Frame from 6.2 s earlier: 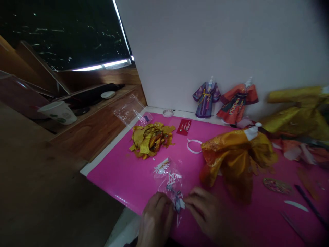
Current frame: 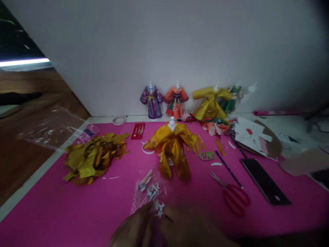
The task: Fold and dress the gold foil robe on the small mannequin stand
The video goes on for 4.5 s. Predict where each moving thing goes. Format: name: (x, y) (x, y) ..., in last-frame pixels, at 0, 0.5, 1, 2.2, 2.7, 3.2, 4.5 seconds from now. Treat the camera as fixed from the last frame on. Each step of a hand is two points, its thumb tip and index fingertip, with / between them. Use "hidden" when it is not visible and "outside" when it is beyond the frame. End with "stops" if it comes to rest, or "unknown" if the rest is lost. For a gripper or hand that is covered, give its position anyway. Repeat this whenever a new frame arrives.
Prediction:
clear plastic sheet with crane decals: (152, 196) (159, 195) (162, 199) hidden hidden (110, 225) (139, 214)
right hand: (160, 228)/(165, 231) (171, 215)/(174, 219) (194, 215)/(182, 222) unknown

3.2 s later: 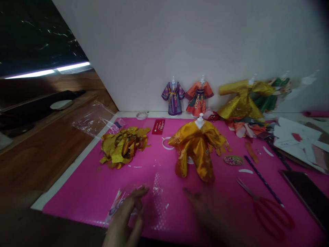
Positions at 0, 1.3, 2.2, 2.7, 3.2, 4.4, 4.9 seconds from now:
clear plastic sheet with crane decals: (136, 207) (162, 203) (135, 202) (137, 205) (152, 203) (139, 200) (143, 202)
right hand: (201, 203)/(184, 188) (179, 217)/(179, 217) (187, 224)/(169, 209) (177, 204)/(164, 192) (179, 210)/(178, 218) unknown

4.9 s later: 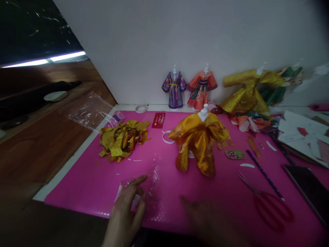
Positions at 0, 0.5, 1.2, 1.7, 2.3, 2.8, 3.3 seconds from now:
clear plastic sheet with crane decals: (142, 196) (160, 199) (150, 192) (155, 191) (169, 198) (149, 190) (150, 194)
left hand: (142, 195)/(142, 199) (167, 214)/(178, 203) (151, 192)/(152, 197) (155, 193)/(155, 196) (174, 212)/(187, 198) (150, 192)/(151, 196) (150, 194)/(151, 199)
right hand: (199, 218)/(182, 199) (189, 209)/(189, 223) (225, 216)/(205, 204) unknown

